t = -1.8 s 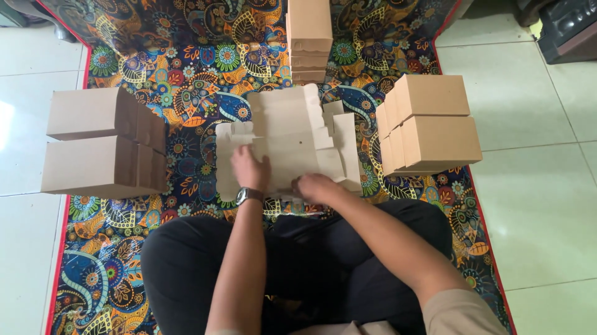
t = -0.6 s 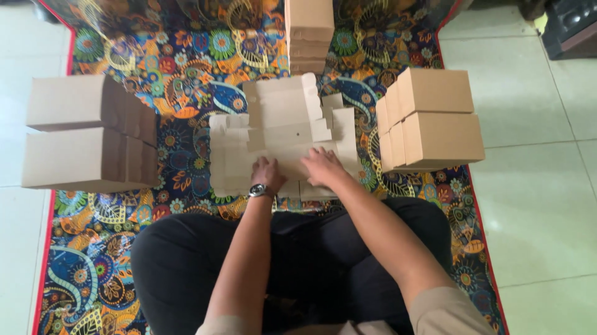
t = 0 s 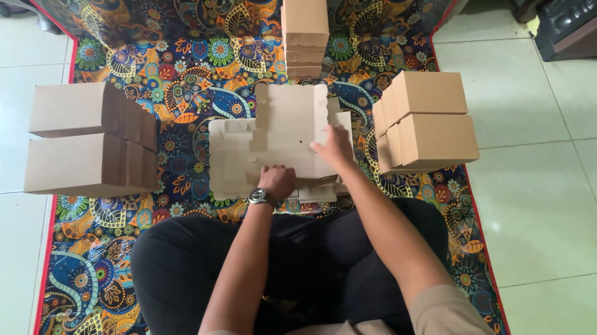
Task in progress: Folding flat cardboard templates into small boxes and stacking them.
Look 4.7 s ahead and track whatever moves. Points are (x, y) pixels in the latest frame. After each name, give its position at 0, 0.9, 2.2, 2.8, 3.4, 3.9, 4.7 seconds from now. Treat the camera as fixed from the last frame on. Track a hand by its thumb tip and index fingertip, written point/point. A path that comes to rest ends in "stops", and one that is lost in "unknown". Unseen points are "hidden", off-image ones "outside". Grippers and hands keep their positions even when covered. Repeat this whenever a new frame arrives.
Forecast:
brown cardboard box template: (293, 136) (296, 118) (286, 173) (279, 165) (290, 145) (290, 149) (283, 177)
left hand: (291, 183)/(290, 181) (274, 171)/(284, 170) (295, 198)/(288, 181) (298, 199)/(291, 183) (292, 193)/(286, 191) (283, 190)/(277, 187) (298, 216)/(291, 185)
right hand: (313, 148)/(323, 135) (330, 113)/(333, 108) (326, 202)/(295, 177) (318, 182)/(296, 173) (317, 134)/(321, 123) (317, 125)/(319, 119) (320, 191)/(304, 177)

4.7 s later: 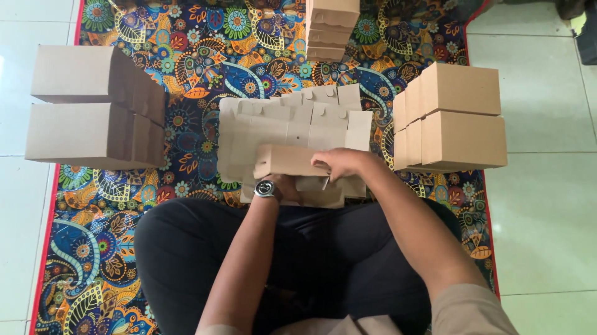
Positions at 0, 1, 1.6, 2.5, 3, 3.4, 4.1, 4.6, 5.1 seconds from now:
brown cardboard box template: (293, 164) (288, 161) (289, 163) (291, 161) (306, 171) (305, 164) (305, 147) stops
left hand: (305, 205)/(299, 172) (263, 148)/(254, 143) (250, 143)/(254, 149) (294, 159)/(288, 138) (286, 149)/(288, 146) (297, 146)/(292, 135) (285, 129)/(283, 96) outside outside
right hand: (331, 183)/(316, 166) (314, 179)/(300, 159) (320, 177)/(299, 162) (308, 189)/(297, 159) (317, 143)/(309, 140) (319, 135)/(320, 136) (331, 112)/(330, 97) (330, 122)/(334, 107) (329, 128)/(336, 117)

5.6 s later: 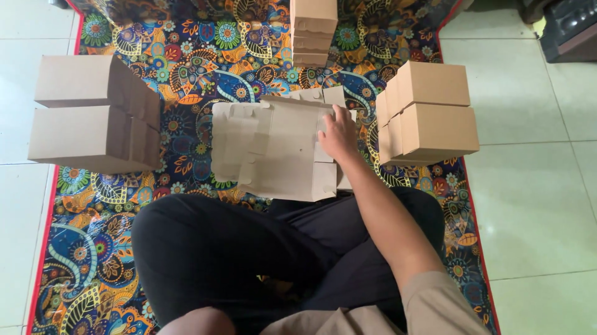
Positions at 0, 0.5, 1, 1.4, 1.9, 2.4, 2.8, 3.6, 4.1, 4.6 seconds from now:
brown cardboard box template: (291, 149) (295, 146) (299, 143) (304, 109) (297, 123) stops
left hand: outside (254, 154)/(243, 151) (261, 162)/(250, 157) (268, 142)/(260, 135) (259, 151)/(255, 142) (279, 164)/(273, 153) (279, 164)/(273, 154) (281, 159)/(275, 150) (282, 160)/(276, 150) (289, 154)/(279, 155)
right hand: (322, 131)/(327, 120) (298, 195)/(300, 185) (291, 178)/(290, 179) (308, 154)/(304, 157) (291, 159)/(296, 167) (289, 163)/(294, 165) (292, 161)/(292, 161) (294, 157)/(293, 160) (293, 158)/(293, 160) (297, 161)/(293, 158)

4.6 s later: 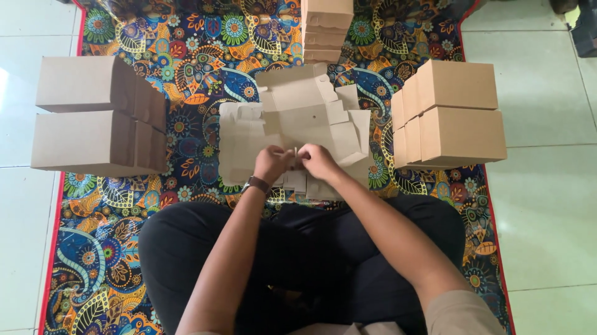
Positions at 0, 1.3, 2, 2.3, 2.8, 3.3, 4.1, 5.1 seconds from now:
brown cardboard box template: (306, 121) (309, 125) (284, 121) (279, 119) (280, 118) (280, 116) (283, 121) (279, 123)
left hand: (294, 154)/(283, 154) (293, 166)/(287, 161) (309, 168)/(310, 170) (298, 148)/(294, 155) (291, 143)/(292, 157) (292, 152)/(295, 150) (293, 153)/(297, 150) (291, 162)/(296, 158)
right hand: (303, 161)/(298, 157) (307, 160)/(299, 158) (324, 162)/(323, 161) (318, 150)/(319, 151) (302, 155)/(305, 160) (302, 151)/(303, 155) (300, 154)/(301, 153) (300, 161)/(299, 162)

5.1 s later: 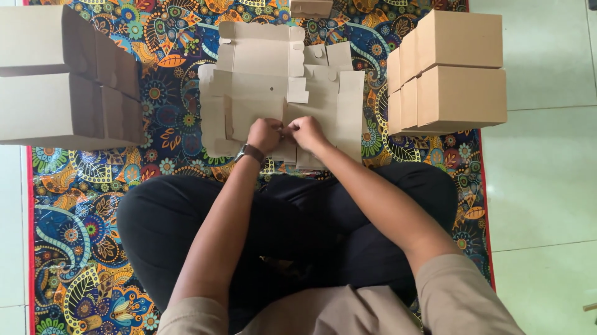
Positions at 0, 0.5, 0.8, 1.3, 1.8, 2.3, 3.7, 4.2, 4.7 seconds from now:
brown cardboard box template: (262, 90) (261, 90) (262, 89) (273, 73) (318, 86) (341, 94) (319, 108) (319, 109) (323, 103)
left hand: (277, 133)/(283, 129) (280, 132)/(279, 134) (276, 124)/(276, 124) (279, 109)/(259, 75) (296, 119)/(295, 88) (293, 108)/(299, 98) (279, 105)/(280, 114) (281, 108)/(282, 115) (286, 101)/(284, 109)
right hand: (287, 132)/(286, 134) (289, 134)/(287, 134) (291, 126)/(292, 128) (297, 98)/(317, 83) (334, 82)/(335, 76) (337, 78)/(335, 70) (289, 106)/(293, 112) (289, 109)/(297, 110) (291, 104)/(294, 100)

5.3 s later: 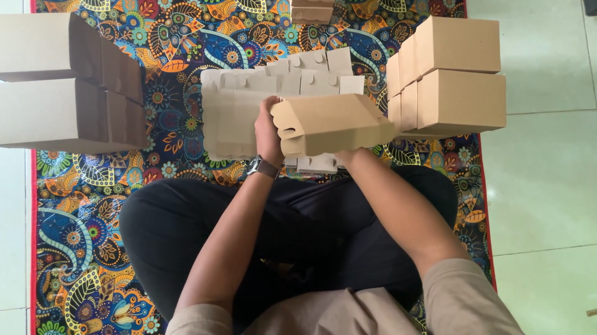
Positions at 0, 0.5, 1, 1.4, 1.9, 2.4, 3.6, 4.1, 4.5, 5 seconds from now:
brown cardboard box template: (326, 124) (321, 127) (290, 90) (288, 89) (274, 105) (262, 108) (265, 111) (264, 111) (266, 112) (268, 118)
left hand: (272, 94)/(277, 97) (278, 112)/(283, 109) (275, 120)/(275, 123) (290, 98)/(290, 120) (247, 95)/(238, 83) (266, 99)/(246, 91) (293, 118)/(289, 108) (291, 116)/(293, 109) stops
right hand: (311, 119)/(311, 112) (304, 117)/(307, 107) (327, 88)/(336, 90) (308, 106)/(321, 81) (303, 130)/(306, 96) (292, 143)/(285, 104) (304, 113)/(311, 122) stops

